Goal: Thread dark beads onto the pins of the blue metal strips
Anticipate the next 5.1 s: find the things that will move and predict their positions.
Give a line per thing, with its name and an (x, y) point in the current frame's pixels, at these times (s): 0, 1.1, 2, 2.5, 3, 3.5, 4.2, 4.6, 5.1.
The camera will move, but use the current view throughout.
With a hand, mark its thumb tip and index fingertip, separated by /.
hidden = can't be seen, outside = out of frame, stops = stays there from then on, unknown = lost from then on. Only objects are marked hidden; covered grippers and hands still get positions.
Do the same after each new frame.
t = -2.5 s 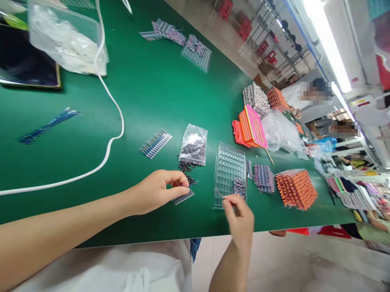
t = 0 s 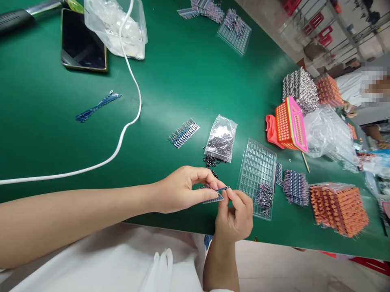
blue metal strip with pins: (214, 197) (212, 193) (211, 194) (209, 195) (207, 196) (203, 202) stops
left hand: (219, 195)/(215, 195) (220, 188)/(216, 188) (219, 189)/(215, 189) (218, 190)/(214, 190) (218, 192)/(215, 192) (213, 195)/(211, 198) (212, 199)/(208, 203) stops
right hand: (224, 193)/(227, 190) (225, 195)/(223, 193) (222, 195)/(222, 193) (222, 196)/(220, 194) (220, 196)/(218, 197) (217, 200)/(217, 198) (214, 202)/(214, 200) stops

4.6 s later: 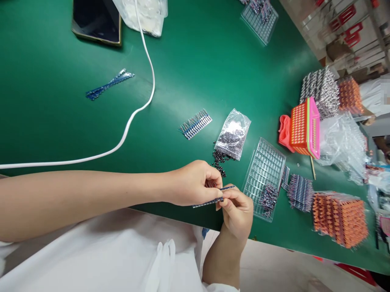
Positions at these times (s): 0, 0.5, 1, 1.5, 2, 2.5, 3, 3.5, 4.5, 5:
blue metal strip with pins: (210, 202) (210, 201) (215, 198) (216, 193) (222, 190) (216, 216) (219, 179) (217, 172) stops
left hand: (222, 195)/(216, 200) (221, 195)/(215, 199) (219, 193)/(214, 198) (227, 187)/(221, 191) (225, 188)/(223, 191) (221, 210)/(216, 215) (229, 172)/(221, 174) (227, 167)/(221, 167) stops
right hand: (222, 199)/(221, 197) (221, 198)/(221, 197) (220, 198)/(220, 195) (229, 193)/(228, 188) (232, 192)/(230, 191) (228, 210)/(225, 209) (286, 199)/(282, 198) (220, 191)/(215, 185) (220, 191)/(216, 183) (214, 188)/(212, 183)

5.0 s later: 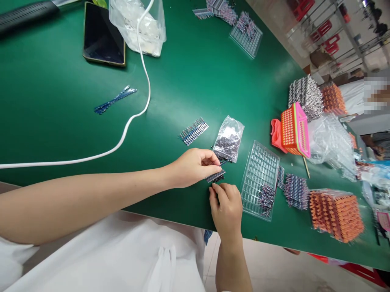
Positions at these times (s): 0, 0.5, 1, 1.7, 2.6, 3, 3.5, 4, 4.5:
blue metal strip with pins: (215, 175) (218, 186) (225, 197) (226, 196) (223, 191) (223, 192) stops
left hand: (223, 169)/(219, 170) (227, 182)/(223, 182) (228, 197)/(225, 197) (229, 196)/(227, 196) (229, 188)/(226, 189) (229, 189)/(224, 189) stops
right hand: (214, 190)/(212, 185) (226, 190)/(225, 193) (234, 191)/(234, 192) (231, 193)/(235, 191) (232, 194)/(232, 192) (233, 195)/(231, 195) (232, 195)/(231, 196) (232, 195)/(231, 195) (229, 194)/(229, 195)

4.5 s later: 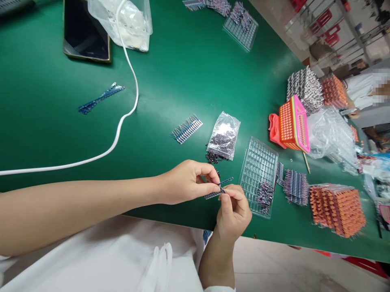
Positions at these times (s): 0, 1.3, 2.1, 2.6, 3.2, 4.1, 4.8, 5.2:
blue metal strip with pins: (214, 193) (216, 195) (210, 183) (208, 171) (206, 160) (202, 143) (201, 144) (203, 157)
left hand: (220, 190)/(217, 190) (219, 193)/(217, 194) (218, 179)/(213, 179) (217, 164)/(210, 164) (214, 154)/(207, 155) (203, 137)/(203, 137) (204, 137)/(203, 138) (210, 151)/(205, 150)
right hand: (224, 193)/(224, 194) (224, 195)/(225, 197) (220, 186)/(218, 186) (225, 187)/(225, 184) (225, 197)/(223, 188) (228, 226)/(224, 216) (236, 228)/(233, 218) (233, 229)/(229, 217)

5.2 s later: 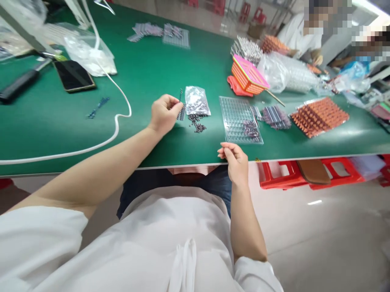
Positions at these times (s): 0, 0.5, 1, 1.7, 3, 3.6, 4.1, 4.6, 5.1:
blue metal strip with pins: (181, 112) (181, 109) (182, 110) (181, 111) (195, 115) (190, 114) (188, 116) (191, 117) (192, 115)
left hand: (183, 104)/(178, 105) (183, 101)/(179, 105) (185, 104)/(182, 108) (184, 105)/(182, 108) (193, 116)/(195, 116) (192, 108)/(188, 112) (191, 108)/(187, 114) (192, 112)/(190, 116) (192, 114)/(191, 116)
right hand: (226, 147)/(222, 144) (213, 135)/(206, 131) (207, 132)/(204, 130) (208, 132)/(203, 130) (204, 118)/(203, 124) (205, 122)/(204, 116) (205, 121)/(206, 122) (206, 124)/(206, 119) (205, 125)/(205, 117)

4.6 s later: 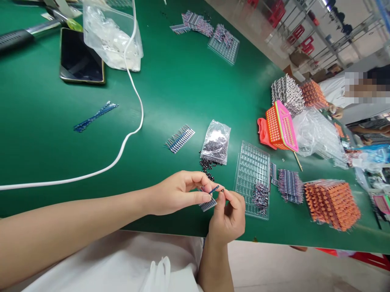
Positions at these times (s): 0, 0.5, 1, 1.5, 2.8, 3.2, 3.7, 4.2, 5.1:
blue metal strip with pins: (208, 203) (209, 198) (207, 197) (207, 197) (208, 197) (207, 197) (206, 198) (201, 202) (199, 205)
right hand: (220, 196)/(223, 193) (218, 194)/(222, 190) (216, 192)/(218, 189) (219, 198)/(219, 197) (218, 197)/(217, 197) (217, 198)/(217, 197) (217, 196)/(217, 197) (216, 195)/(215, 197) (214, 198)/(211, 200)

